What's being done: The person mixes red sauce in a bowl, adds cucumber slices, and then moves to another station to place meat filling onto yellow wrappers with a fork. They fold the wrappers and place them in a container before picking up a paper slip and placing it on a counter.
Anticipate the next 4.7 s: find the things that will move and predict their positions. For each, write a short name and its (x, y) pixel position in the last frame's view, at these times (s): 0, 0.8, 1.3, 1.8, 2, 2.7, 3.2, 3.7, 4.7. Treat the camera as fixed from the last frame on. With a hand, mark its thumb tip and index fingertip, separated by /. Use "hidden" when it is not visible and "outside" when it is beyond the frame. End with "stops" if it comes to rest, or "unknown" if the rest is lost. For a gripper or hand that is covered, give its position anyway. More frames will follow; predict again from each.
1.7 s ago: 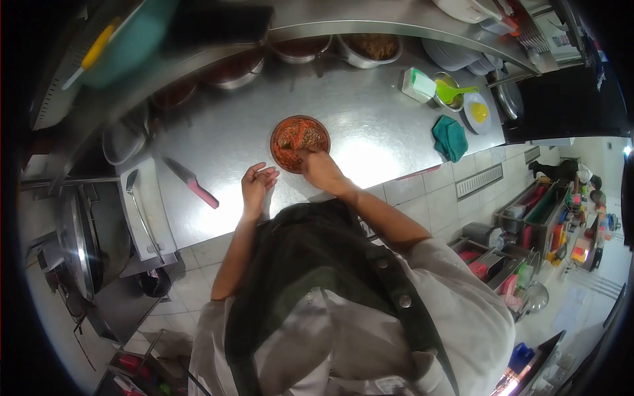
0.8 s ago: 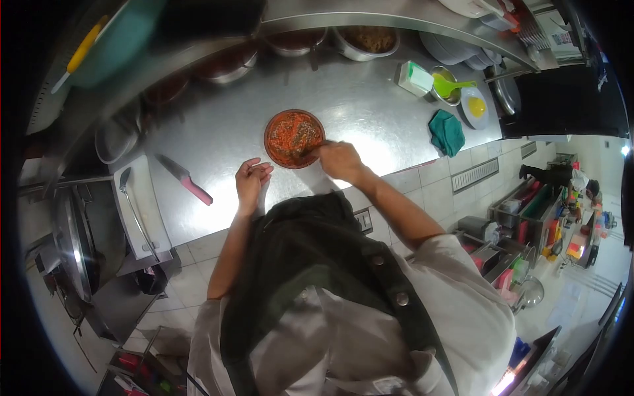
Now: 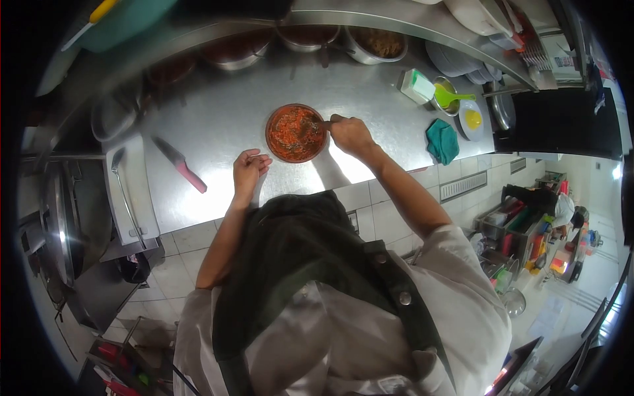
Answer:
teal cloth: (442, 141) (442, 141) (442, 141) (437, 137) (386, 160) (201, 142) (201, 124) stops
handful of cabbage pieces: hidden hidden hidden hidden hidden hidden (283, 84) (290, 114) (288, 116)
left hand: (257, 157)/(260, 151) (234, 171)/(237, 161) (227, 162)/(228, 154) (336, 187)/(345, 178) (348, 188)/(345, 176) (206, 168)/(200, 139) (252, 160)/(251, 140) (283, 116)/(279, 113) (305, 159)/(302, 149)
right hand: (334, 132)/(324, 128) (206, 84)/(202, 76) (308, 134)/(303, 122) (425, 148)/(434, 139) (384, 172)/(392, 158) outside (294, 65)/(292, 52) (311, 114)/(307, 103) (474, 2)/outside

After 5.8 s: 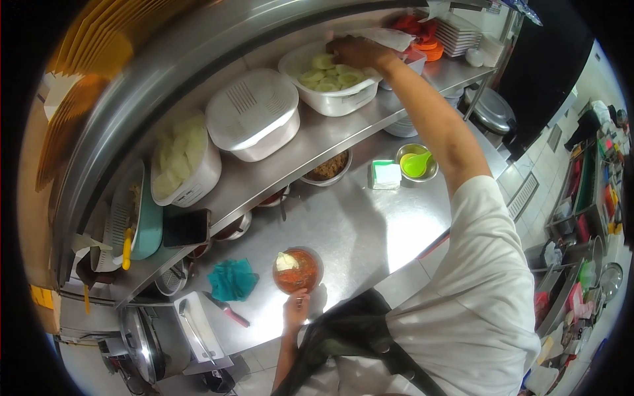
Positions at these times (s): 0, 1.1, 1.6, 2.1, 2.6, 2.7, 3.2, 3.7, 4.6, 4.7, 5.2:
cucumber slice: hidden hidden hidden (293, 242) (283, 278) (277, 274) (284, 265) (282, 263) (290, 261) stops
cucumber slice: hidden hidden hidden (291, 241) (301, 260) (294, 267) stops
left hand: (307, 297)/(304, 291) (311, 297)/(309, 288) (307, 299)/(304, 291) (285, 274)/(285, 260) (279, 282)/(276, 272) (274, 278)/(272, 268) (277, 268)/(278, 260) (275, 265)/(274, 257) (279, 324)/(283, 321) (282, 346)/(287, 342) (311, 386)/(309, 379)
right hand: (334, 61)/(331, 52) (314, 71)/(318, 68) (304, 74)/(300, 63) (298, 259)/(276, 242) (302, 266)/(292, 257) (296, 269)/(287, 262) (293, 260)/(288, 256) (291, 256)/(287, 251) (296, 300)/(289, 296) (308, 322)/(300, 321) (315, 356)/(314, 354)

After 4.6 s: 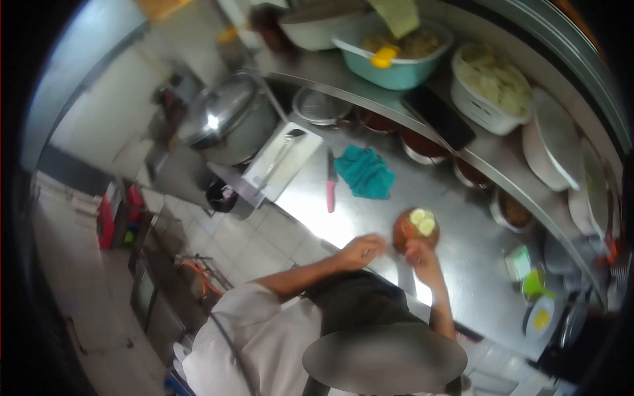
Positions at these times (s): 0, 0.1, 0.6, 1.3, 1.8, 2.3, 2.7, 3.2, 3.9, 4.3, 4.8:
left hand: (372, 251)/(379, 254) (342, 263)/(349, 264) (289, 297)/(296, 292) (256, 299)/(261, 298) (253, 309)/(259, 303) (239, 324)/(242, 318) (230, 320)/(233, 320) (228, 310)/(236, 311) (285, 361)/(291, 363) outside outside
right hand: (407, 255)/(407, 247) (388, 276)/(384, 268) (329, 288)/(329, 285) (245, 266)/(247, 276) (227, 240)/(228, 239) (202, 299)/(208, 300) (182, 299)/(190, 299) (199, 311)/(206, 308) (252, 344)/(258, 342) (300, 382)/(307, 378) outside

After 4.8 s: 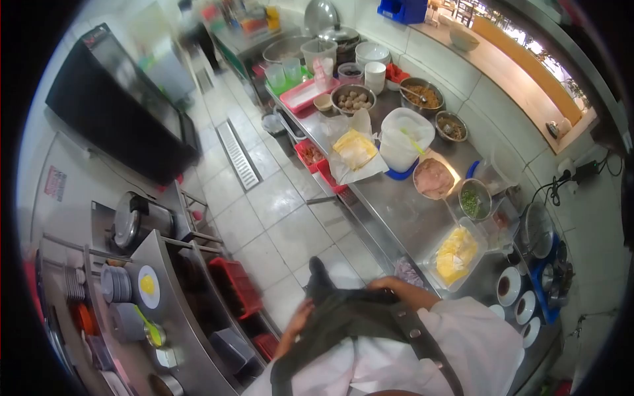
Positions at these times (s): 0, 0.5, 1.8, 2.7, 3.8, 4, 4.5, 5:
stack of yellow wonton wrappers: (355, 149) (355, 149) (360, 139) (355, 145) (251, 120) (256, 123) (331, 122) (388, 163)
left hand: (311, 308)/(312, 302) (317, 167)/(319, 166) (348, 141)/(349, 134) (350, 146)/(359, 135) (254, 137)/(270, 132) (257, 114)/(274, 109) (317, 108)/(340, 117) (380, 143)/(394, 154)
right hand: (366, 294)/(366, 296) (385, 184)/(384, 180) (367, 151)/(379, 151) (361, 155)/(367, 153) (287, 112)/(284, 104) (257, 112)/(262, 109) (342, 113)/(350, 110) (451, 210)/(454, 207)

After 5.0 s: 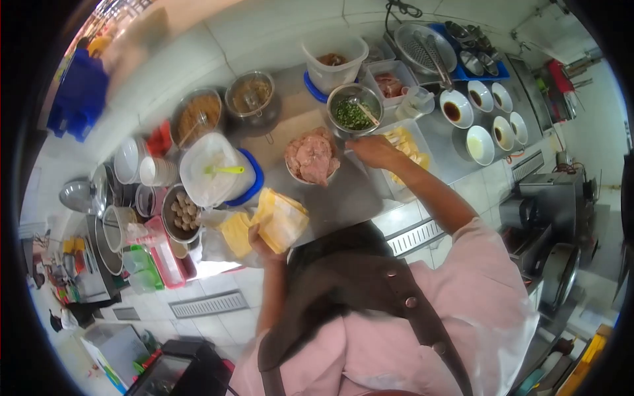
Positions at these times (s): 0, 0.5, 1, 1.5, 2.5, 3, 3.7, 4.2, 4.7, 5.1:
stack of yellow wonton wrappers: (280, 220) (297, 219) (302, 213) (302, 213) (291, 217) (279, 216) (280, 212) (270, 220) (238, 262) (271, 231)
metal fork: (349, 150) (353, 171) (341, 187) (342, 193) (308, 192) (313, 186) (307, 205) (303, 211) (250, 225) (242, 233)
single floury wonton wrapper with filling: hidden hidden hidden hidden (294, 217) (282, 216) (294, 222) (286, 231) (251, 264) (281, 234)
left hand: (255, 227)/(268, 203) (278, 221)/(293, 203) (288, 209)/(303, 197) (287, 210)/(302, 197) (273, 216)/(288, 197) (262, 217)/(275, 198) (274, 208)/(281, 199) (272, 218)/(269, 208) (238, 261)/(235, 249) (256, 230)/(270, 213)
right hand: (359, 154)/(356, 146) (370, 175)/(363, 170) (354, 196)/(346, 187) (352, 201)/(345, 193) (333, 201)/(317, 193) (334, 193)/(317, 186) (328, 211)/(311, 206) (320, 214)/(304, 212) (255, 228)/(249, 224) (275, 229)/(273, 221)

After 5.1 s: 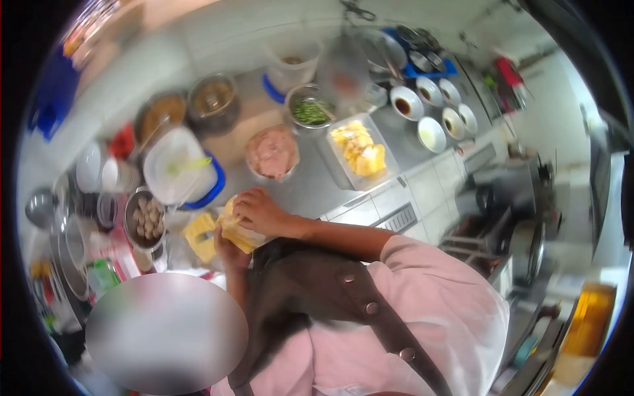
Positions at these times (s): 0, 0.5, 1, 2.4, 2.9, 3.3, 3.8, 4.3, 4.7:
stack of yellow wonton wrappers: (238, 226) (267, 197) (204, 236) (257, 202) (256, 206) (254, 207) (257, 203) (254, 208) (252, 213)
metal fork: (205, 237) (205, 237) (205, 237) (292, 181) (291, 183) (296, 175) (278, 176) (292, 178) (266, 186)
single floury wonton wrapper with filling: (248, 228) (342, 171) hidden hidden hidden hidden hidden hidden hidden
left hand: (222, 225)/(235, 208) (261, 197)/(268, 185) (190, 253)/(193, 222) (245, 199)/(259, 187) (244, 203)/(257, 189) (240, 207)/(253, 191) (246, 201)/(258, 184) (240, 209)/(252, 193) (233, 217)/(248, 196)
right hand: (241, 222)/(239, 213) (346, 167)/(340, 153) (301, 185)/(294, 180) (307, 193)/(301, 184) (306, 190)/(298, 188) (309, 179)/(299, 176) (293, 182)/(288, 176) (308, 180)/(299, 180) (291, 188)/(276, 181)

